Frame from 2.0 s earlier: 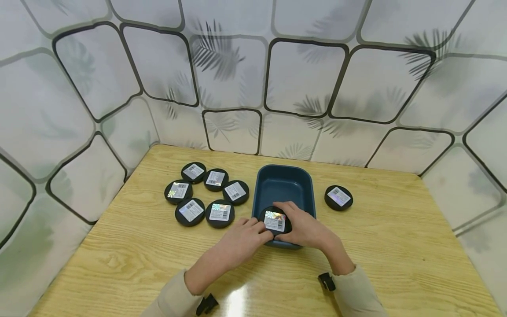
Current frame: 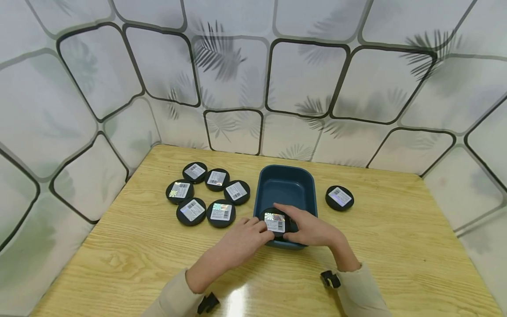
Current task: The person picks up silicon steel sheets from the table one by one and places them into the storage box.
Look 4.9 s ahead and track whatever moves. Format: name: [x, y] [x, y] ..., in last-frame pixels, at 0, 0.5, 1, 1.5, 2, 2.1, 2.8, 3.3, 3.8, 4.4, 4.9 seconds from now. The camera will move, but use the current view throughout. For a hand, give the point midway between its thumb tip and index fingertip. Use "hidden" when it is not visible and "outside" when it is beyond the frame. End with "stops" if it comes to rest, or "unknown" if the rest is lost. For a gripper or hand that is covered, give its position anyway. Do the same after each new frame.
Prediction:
right hand: [278, 219] [279, 219] [286, 214] [299, 208] [321, 199] [325, 197] [347, 196] [345, 193] [337, 191] [332, 194] [331, 195]

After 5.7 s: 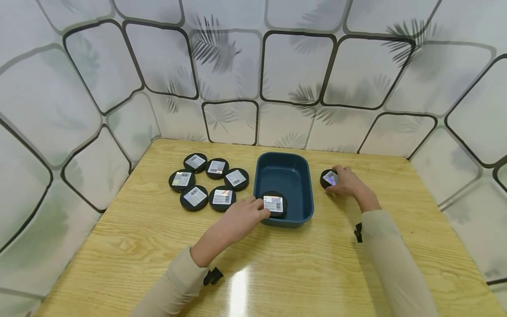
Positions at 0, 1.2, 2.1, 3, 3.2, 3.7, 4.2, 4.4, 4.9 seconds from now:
black round disc with white label: [331, 179] [332, 178] [331, 177] [332, 174] [331, 172] [328, 171] [323, 169] [321, 167] [315, 168]
right hand: [329, 178] [331, 182] [330, 182] [331, 177] [330, 176] [327, 175] [322, 170] [320, 168] [315, 169]

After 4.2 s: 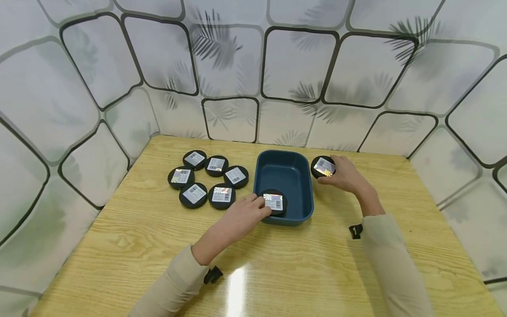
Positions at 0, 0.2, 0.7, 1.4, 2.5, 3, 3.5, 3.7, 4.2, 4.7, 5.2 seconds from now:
black round disc with white label: [324, 167] [322, 166] [317, 167] [309, 169] [303, 177] [300, 178] [299, 182] [297, 183] [295, 185] [291, 188] [286, 192]
right hand: [322, 169] [320, 167] [315, 167] [309, 170] [302, 176] [299, 178] [299, 181] [297, 182] [295, 185] [291, 187] [285, 191]

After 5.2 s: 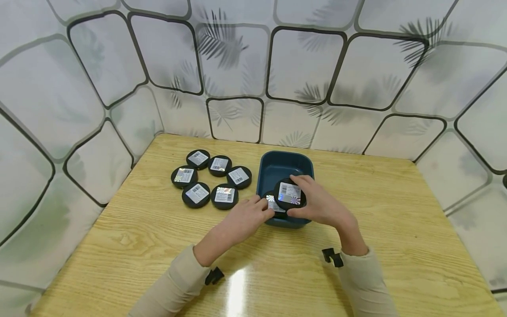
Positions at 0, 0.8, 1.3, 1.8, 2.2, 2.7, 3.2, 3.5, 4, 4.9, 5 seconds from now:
black round disc with white label: [290, 194] [282, 197] [282, 196] [283, 197] [282, 197] [281, 198] [278, 197] stops
right hand: [289, 193] [280, 195] stops

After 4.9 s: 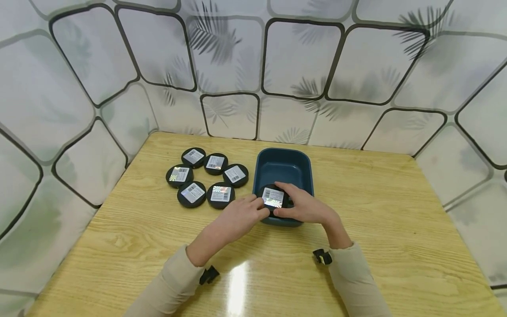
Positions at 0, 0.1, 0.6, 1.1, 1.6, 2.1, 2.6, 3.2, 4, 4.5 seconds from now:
right hand: [274, 195] [274, 195] [274, 196] [278, 194] [286, 190] [296, 207] [299, 220] [304, 224] stops

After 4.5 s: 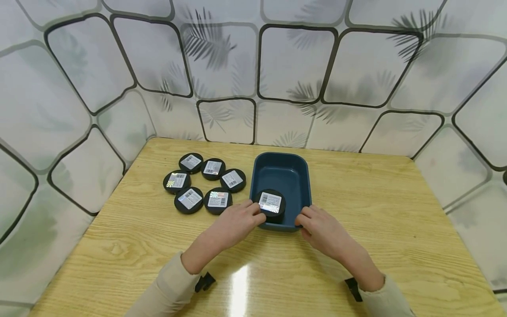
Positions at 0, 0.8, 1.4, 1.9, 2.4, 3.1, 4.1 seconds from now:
left hand: [259, 221] [262, 221] [214, 200] [175, 194] [168, 198] [172, 198] [177, 196]

